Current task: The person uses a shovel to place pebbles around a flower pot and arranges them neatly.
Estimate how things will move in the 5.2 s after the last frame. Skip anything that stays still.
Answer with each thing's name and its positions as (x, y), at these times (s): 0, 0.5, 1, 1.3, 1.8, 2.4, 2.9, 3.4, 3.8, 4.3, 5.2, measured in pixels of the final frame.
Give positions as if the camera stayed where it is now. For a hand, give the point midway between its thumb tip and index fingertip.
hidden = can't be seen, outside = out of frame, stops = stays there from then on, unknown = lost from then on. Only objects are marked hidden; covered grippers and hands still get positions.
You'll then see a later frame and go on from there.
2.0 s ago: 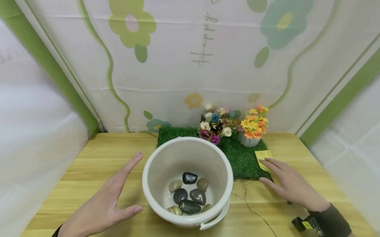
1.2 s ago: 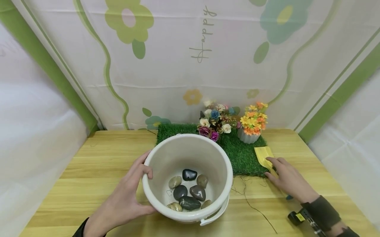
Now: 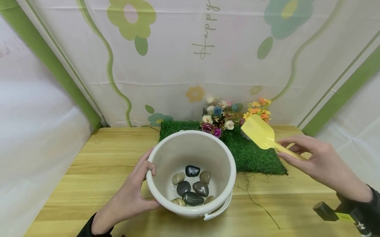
yellow plastic shovel: (259, 132) (218, 148) (199, 155) (195, 159) (189, 165) (194, 167) (196, 172) (194, 174) (191, 175) (187, 175) (182, 176)
right hand: (282, 153) (246, 155) (223, 155) (217, 155) (203, 158) (205, 160) (207, 166) (209, 168) (204, 169) (199, 173) (194, 173)

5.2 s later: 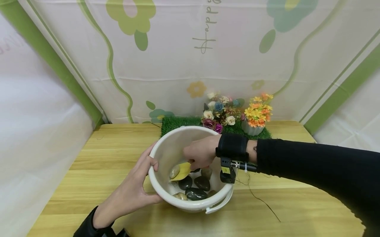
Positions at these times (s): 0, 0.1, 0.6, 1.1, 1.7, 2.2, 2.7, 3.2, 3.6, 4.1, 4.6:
yellow plastic shovel: (183, 171) (182, 171) (180, 170) (180, 165) (181, 161) (186, 153) (201, 139) (230, 123) (255, 124) (265, 135) (268, 141)
beige oval pebble: (175, 172) (174, 172) (171, 171) (170, 165) (169, 159) (174, 151) (187, 136) (217, 117) (243, 118) (255, 129) (258, 135)
right hand: (195, 169) (195, 169) (196, 168) (199, 168) (201, 164) (206, 157) (225, 144) (258, 131) (280, 133) (289, 143) (290, 149)

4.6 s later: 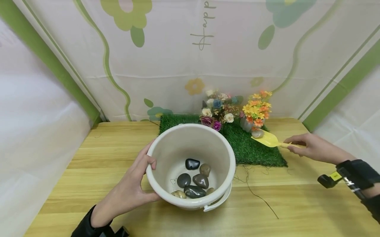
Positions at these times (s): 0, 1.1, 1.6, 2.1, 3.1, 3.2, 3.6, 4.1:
yellow plastic shovel: (267, 139) (275, 140) (286, 134) (284, 121) (249, 112) (243, 113) (219, 120) (205, 128)
right hand: (289, 147) (295, 147) (310, 143) (313, 133) (280, 122) (275, 122) (251, 126) (234, 129)

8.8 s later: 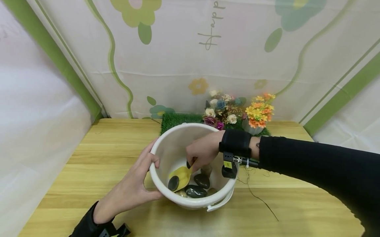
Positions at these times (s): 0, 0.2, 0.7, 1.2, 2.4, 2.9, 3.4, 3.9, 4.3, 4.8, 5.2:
yellow plastic shovel: (182, 178) (181, 178) (181, 177) (182, 175) (185, 173) (186, 172) (194, 161) (211, 143) (231, 128) (258, 120) (270, 132)
dark gray round pebble: (173, 183) (173, 184) (172, 184) (173, 182) (173, 178) (173, 177) (180, 165) (197, 144) (217, 127) (246, 117) (258, 127)
right hand: (197, 170) (197, 170) (195, 170) (200, 166) (207, 164) (210, 162) (219, 154) (242, 140) (265, 129) (293, 125) (302, 137)

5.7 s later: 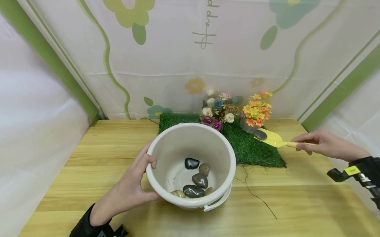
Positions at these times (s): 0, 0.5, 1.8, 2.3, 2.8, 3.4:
yellow plastic shovel: (271, 138) (267, 140) (274, 136) (279, 122) (254, 114) (217, 125)
dark gray round pebble: (260, 134) (257, 137) (248, 137) stops
right hand: (299, 145) (292, 145) (300, 143) (311, 133) (291, 121) (253, 124)

